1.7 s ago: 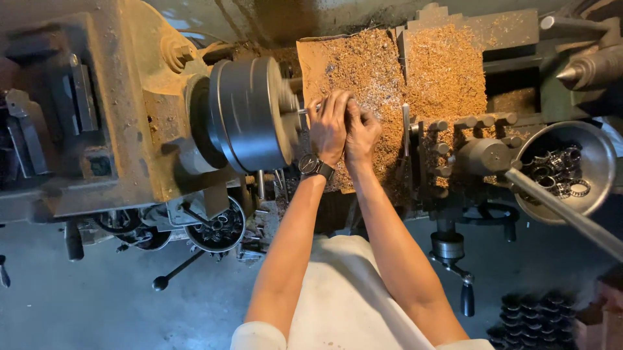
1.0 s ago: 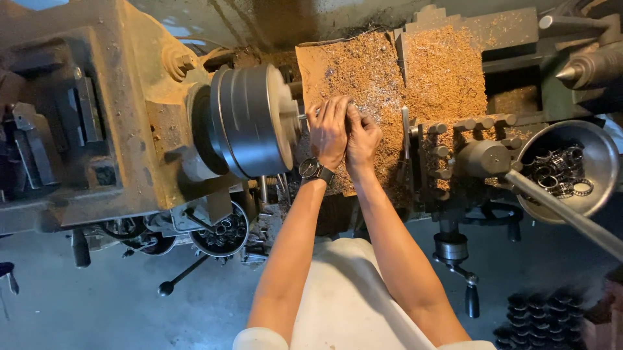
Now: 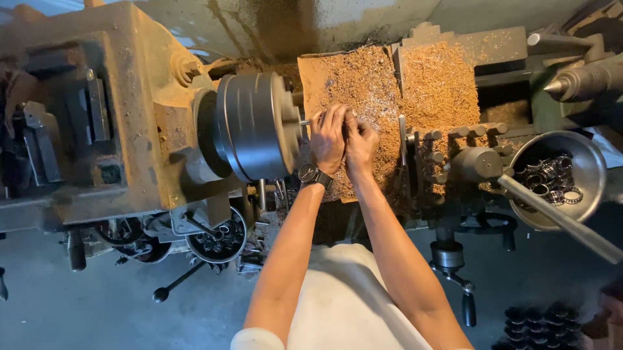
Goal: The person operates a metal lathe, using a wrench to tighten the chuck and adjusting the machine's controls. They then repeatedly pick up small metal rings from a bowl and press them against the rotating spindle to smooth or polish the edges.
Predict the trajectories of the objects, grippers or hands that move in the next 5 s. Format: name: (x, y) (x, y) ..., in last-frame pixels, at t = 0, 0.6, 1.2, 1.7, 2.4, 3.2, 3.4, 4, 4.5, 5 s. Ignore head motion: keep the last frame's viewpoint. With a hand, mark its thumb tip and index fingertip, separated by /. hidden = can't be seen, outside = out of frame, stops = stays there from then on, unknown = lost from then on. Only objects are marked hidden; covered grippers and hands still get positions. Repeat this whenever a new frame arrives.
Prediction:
small metal bearing cage ring: hidden (351, 116) (351, 115) (351, 115) (360, 126) (375, 144) (377, 154) (367, 160) hidden hidden
left hand: (344, 117)/(345, 103) (347, 120)/(348, 107) (343, 116)/(345, 105) (344, 118)/(347, 105) (343, 119)/(345, 103) (349, 168)/(351, 159) (349, 165)/(357, 158) (360, 169)/(361, 162) (352, 132)/(347, 107) (345, 118)/(346, 107)
right hand: (351, 116)/(344, 124) (351, 119)/(345, 120) (351, 114)/(346, 123) (351, 117)/(346, 118) (352, 113)/(345, 122) (368, 146)/(380, 131) (366, 156)/(380, 136) (367, 169)/(368, 151) (357, 119)/(352, 115) (352, 117)/(346, 123)

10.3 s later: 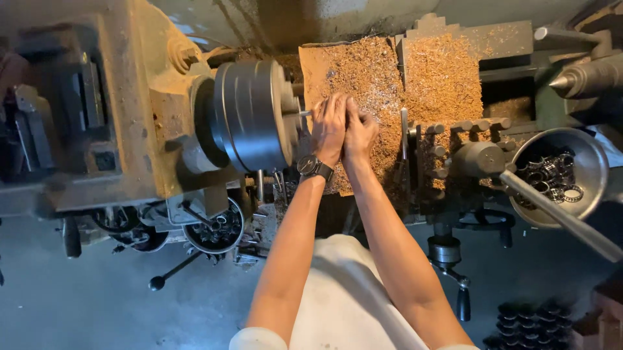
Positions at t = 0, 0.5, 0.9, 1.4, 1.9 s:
small metal bearing cage ring: hidden (372, 172) (370, 177) (269, 244) (219, 258)
left hand: (343, 109)/(345, 93) (347, 174)/(348, 165) (353, 179)/(358, 173) (276, 244)/(269, 239) (228, 248)/(222, 250)
right hand: (352, 100)/(345, 112) (362, 175)/(374, 158) (364, 185)/(376, 164) (320, 216)/(315, 199) (332, 215)/(327, 205)

